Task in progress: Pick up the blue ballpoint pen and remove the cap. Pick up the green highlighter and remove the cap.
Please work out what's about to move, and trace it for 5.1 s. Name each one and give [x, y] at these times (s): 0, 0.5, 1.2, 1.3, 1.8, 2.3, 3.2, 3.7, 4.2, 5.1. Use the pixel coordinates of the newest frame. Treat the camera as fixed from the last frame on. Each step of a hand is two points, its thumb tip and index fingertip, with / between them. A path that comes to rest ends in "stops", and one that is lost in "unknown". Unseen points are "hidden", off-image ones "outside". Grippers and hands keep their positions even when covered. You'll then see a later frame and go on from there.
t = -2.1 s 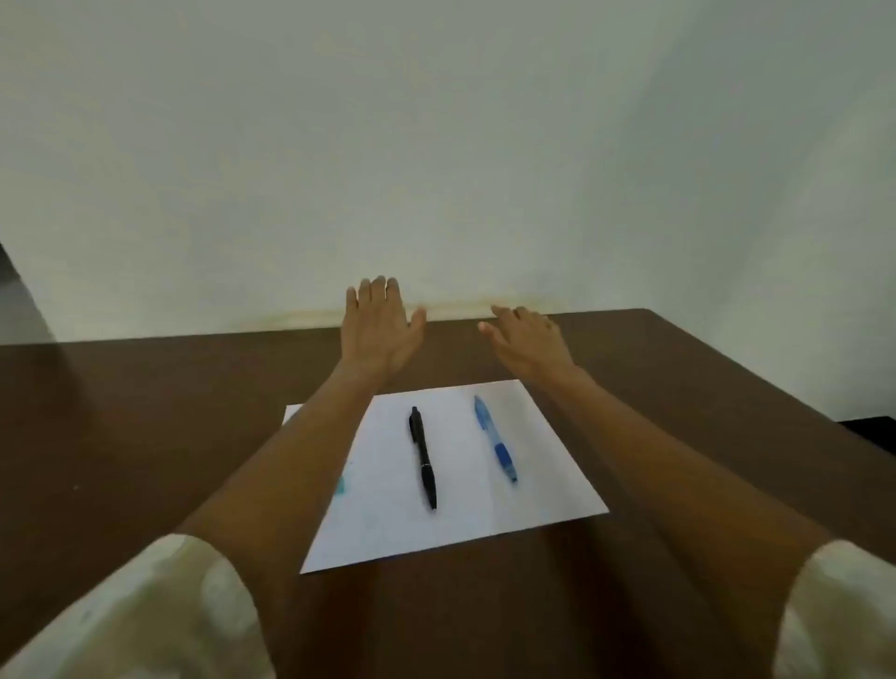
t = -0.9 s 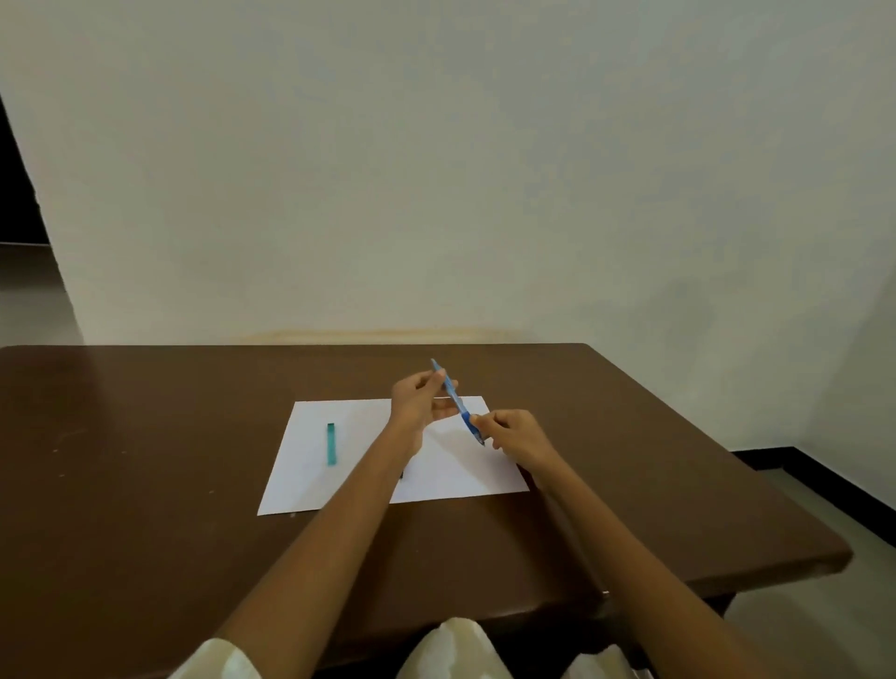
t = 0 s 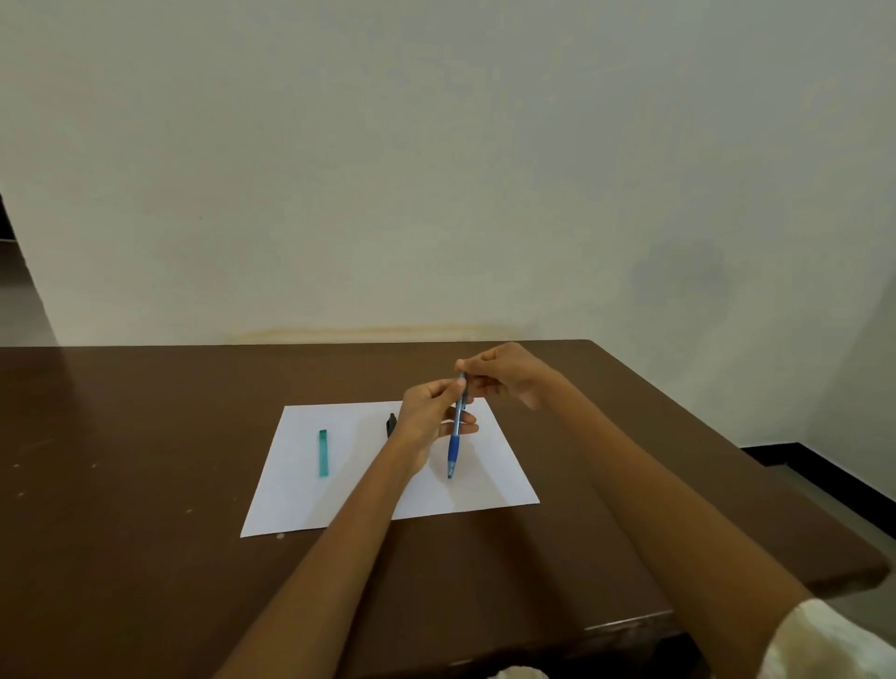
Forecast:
blue mechanical pencil: [456, 427] [446, 424] [443, 421] [445, 421] [445, 426] [440, 419] [463, 430] [483, 465] [458, 469] [458, 469]
teal pencil lead case: [323, 454] [323, 454] [323, 454] [323, 454] [323, 454] [323, 454] [323, 454] [323, 454] [318, 460] [293, 434]
tiny gray pencil eraser: hidden hidden [444, 369] [447, 368] hidden hidden hidden [464, 405] stops
left hand: [461, 380]/[468, 388] [448, 379]/[459, 388] [445, 379]/[454, 384] [446, 378]/[455, 383] [447, 379]/[455, 389] [444, 377]/[452, 384] [448, 383]/[463, 386] [392, 382]/[393, 374] [345, 441]/[308, 434] [321, 398]/[320, 392]
right hand: [457, 363]/[458, 378] [443, 357]/[446, 375] [463, 400]/[469, 410] [460, 400]/[468, 411] [448, 367]/[447, 379] [489, 381]/[489, 395] [454, 434]/[461, 436] [472, 463]/[491, 463] [420, 417]/[437, 426] [323, 386]/[324, 397]

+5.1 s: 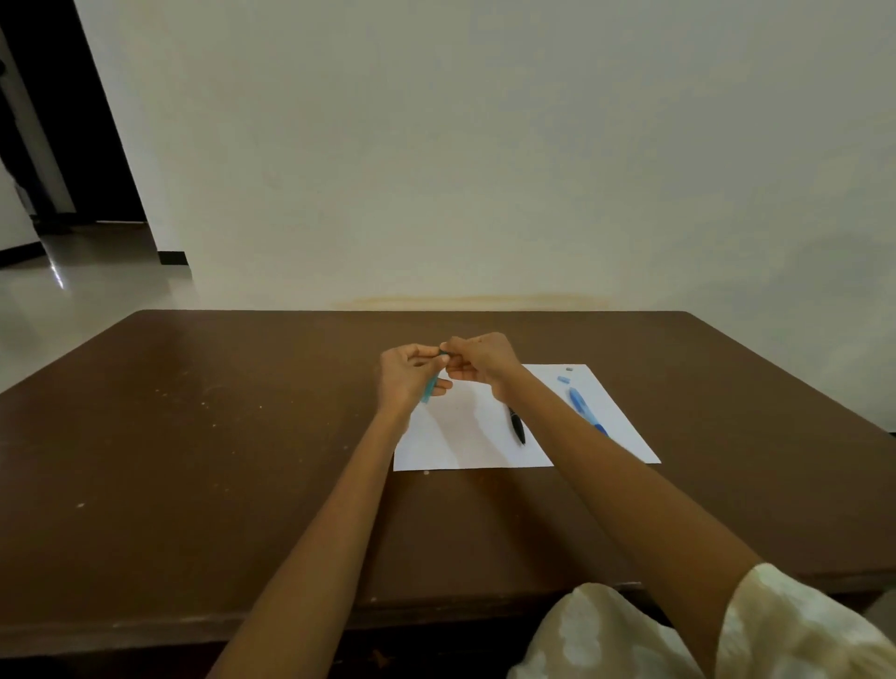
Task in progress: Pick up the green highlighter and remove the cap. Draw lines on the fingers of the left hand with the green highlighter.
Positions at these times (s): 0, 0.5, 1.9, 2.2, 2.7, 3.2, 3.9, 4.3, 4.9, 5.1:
teal pencil lead case: [431, 385] [413, 377] [445, 369] [422, 369] [427, 367] [459, 352] [482, 368] [484, 373] stops
left hand: [444, 356]/[442, 351] [421, 360]/[413, 353] [389, 352]/[426, 361] [380, 366]/[426, 357] [382, 371]/[427, 364] [413, 376]/[430, 370] [431, 381]/[432, 368] [446, 373]/[440, 355] [437, 400]/[456, 341] [441, 385]/[442, 340]
right hand: [445, 346]/[443, 356] [431, 345]/[436, 356] [465, 356]/[452, 362] [432, 342]/[423, 355] [434, 337]/[429, 349] [472, 332]/[465, 342] [493, 352]/[489, 358] [497, 356]/[490, 363] [489, 358]/[485, 364] [489, 358]/[485, 363]

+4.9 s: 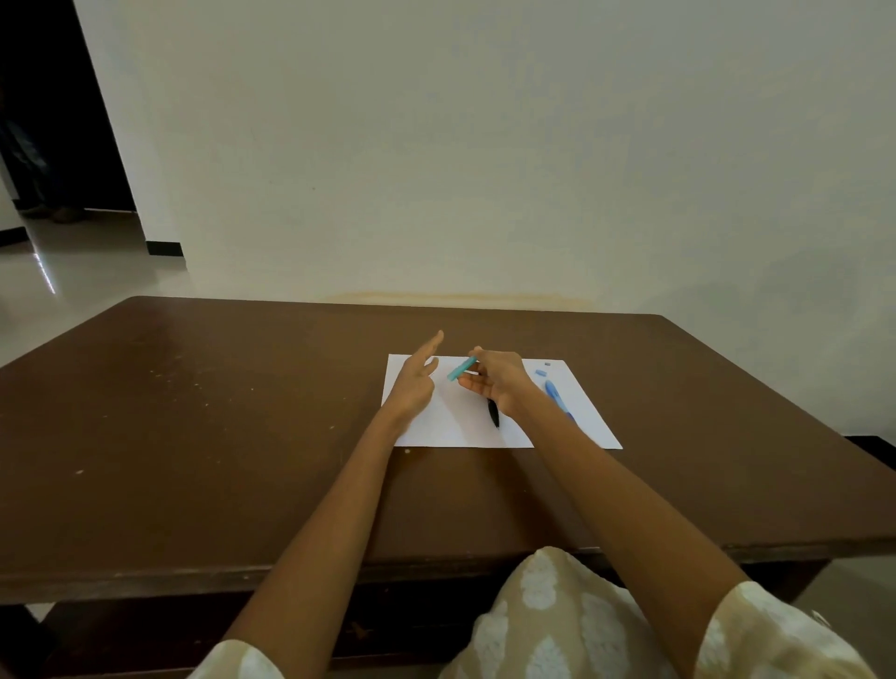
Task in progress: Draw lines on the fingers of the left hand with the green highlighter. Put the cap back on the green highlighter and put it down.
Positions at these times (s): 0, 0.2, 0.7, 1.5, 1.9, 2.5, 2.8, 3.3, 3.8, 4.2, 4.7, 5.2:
teal pencil lead case: [462, 368] [462, 369] [460, 369] [432, 388] [448, 402] [450, 401] [450, 401] [450, 401] [450, 401] [450, 401] [450, 403] [468, 368]
left hand: [420, 387]/[441, 333] [424, 373]/[427, 331] [419, 381]/[414, 335] [412, 372]/[399, 330] [406, 373]/[394, 330] [410, 378]/[393, 330] [410, 377]/[394, 329] [404, 372]/[388, 331] [404, 346]/[394, 332] [427, 355]/[424, 349] [420, 354]/[420, 357] [422, 355]/[422, 357]
right hand: [471, 349]/[467, 355] [471, 349]/[467, 354] [469, 347]/[465, 353] [425, 379]/[430, 385] [441, 379]/[454, 382] [435, 353]/[436, 357] [420, 371]/[423, 377] [433, 378]/[432, 380] [430, 366]/[431, 368] [436, 353]/[435, 358] [433, 390]/[461, 370] [467, 357]/[467, 363]

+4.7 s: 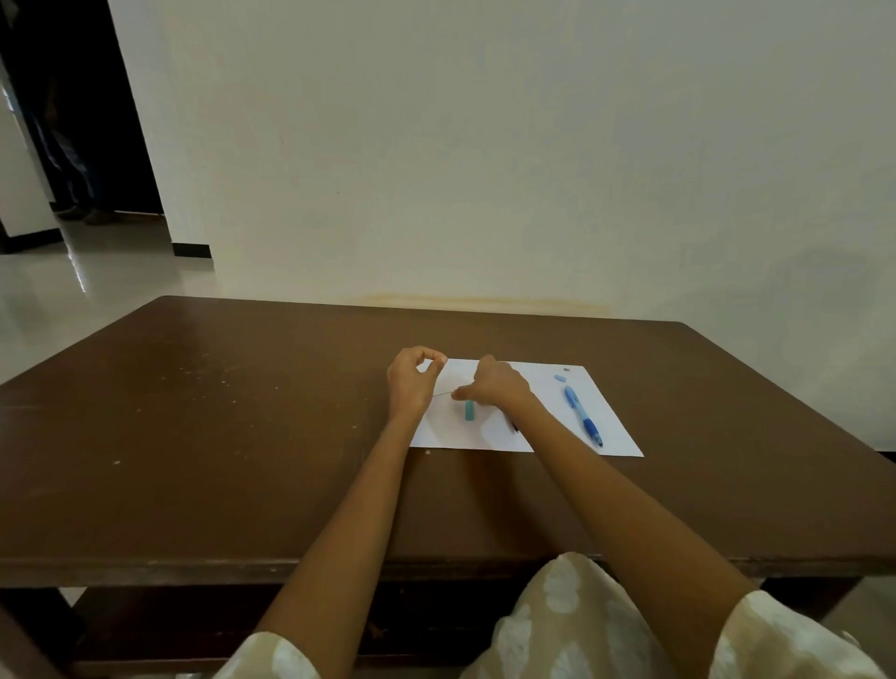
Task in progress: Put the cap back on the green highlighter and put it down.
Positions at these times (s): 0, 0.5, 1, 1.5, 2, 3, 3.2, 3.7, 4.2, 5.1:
teal pencil lead case: [469, 407] [488, 373] [480, 351] [470, 352] [463, 353] [461, 354] [458, 355] [455, 351] [419, 346] [429, 341]
small dark teal lead case cap: [434, 370] [434, 370] [434, 370] [434, 370] [434, 370] [434, 370] [434, 370] [434, 370] [434, 370] [432, 333]
left hand: [440, 358]/[441, 361] [442, 359]/[443, 361] [439, 354]/[443, 356] [436, 352]/[437, 353] [442, 356]/[441, 356] [439, 352]/[442, 348] [438, 350]/[437, 340] [446, 351]/[444, 339] [412, 336]/[408, 334] [425, 341]/[424, 336]
right hand: [453, 394]/[481, 374] [487, 361]/[487, 367] [479, 350]/[480, 350] [471, 356]/[481, 351] [466, 356]/[472, 351] [463, 358]/[464, 352] [459, 360]/[460, 357] [452, 357]/[449, 356] [438, 363]/[438, 367] [437, 326]/[433, 324]

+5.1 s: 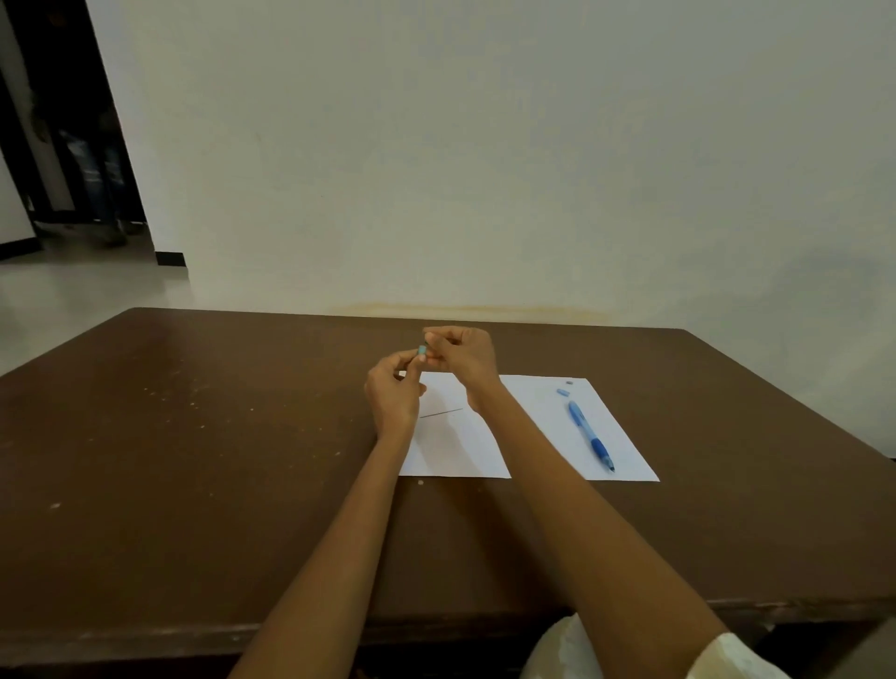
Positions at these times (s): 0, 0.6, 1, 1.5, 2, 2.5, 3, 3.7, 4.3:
teal pencil lead case: [421, 356] [426, 362] [427, 361] [423, 374] [419, 386] [416, 382] [414, 393] stops
small dark teal lead case cap: [424, 346] [429, 353] [429, 351] [425, 361] [422, 370] [419, 379] stops
left hand: [416, 355]/[416, 349] [421, 359]/[419, 355] [427, 360]/[425, 356] [423, 360]/[423, 357] [392, 368]/[400, 359] [404, 380]/[415, 366] [405, 407]/[415, 396] [443, 427]/[435, 395] [452, 435]/[450, 405]
right hand: [429, 338]/[425, 336] [431, 343]/[429, 341] [432, 341]/[429, 342] [429, 348]/[424, 348] [421, 372]/[426, 377] [467, 377]/[454, 379] [474, 414]/[448, 401] [498, 393]/[453, 387] [490, 401]/[451, 403]

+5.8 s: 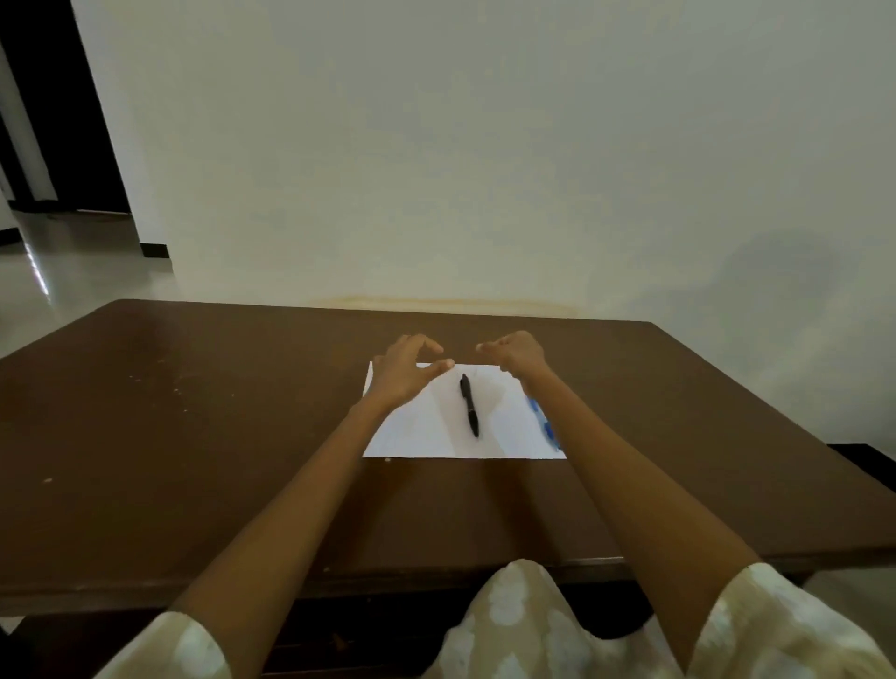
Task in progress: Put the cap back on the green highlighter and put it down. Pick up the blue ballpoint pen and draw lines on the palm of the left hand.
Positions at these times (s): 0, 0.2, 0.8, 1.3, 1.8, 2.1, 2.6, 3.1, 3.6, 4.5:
blue mechanical pencil: [545, 424] [545, 424] [546, 410] [540, 342] [532, 313] [533, 312] [533, 313] [527, 313] stops
left hand: [452, 359]/[442, 354] [495, 356]/[485, 369] [550, 376]/[532, 385] [535, 316]/[526, 318] [526, 316]/[518, 313] stops
right hand: [479, 348]/[489, 366] [538, 334]/[534, 347] [574, 329]/[567, 336] [557, 275]/[551, 278] [540, 274]/[535, 280] [542, 275]/[538, 280] [545, 274]/[541, 279] [522, 300]/[517, 305] [532, 315]/[522, 316] [530, 310]/[523, 301]

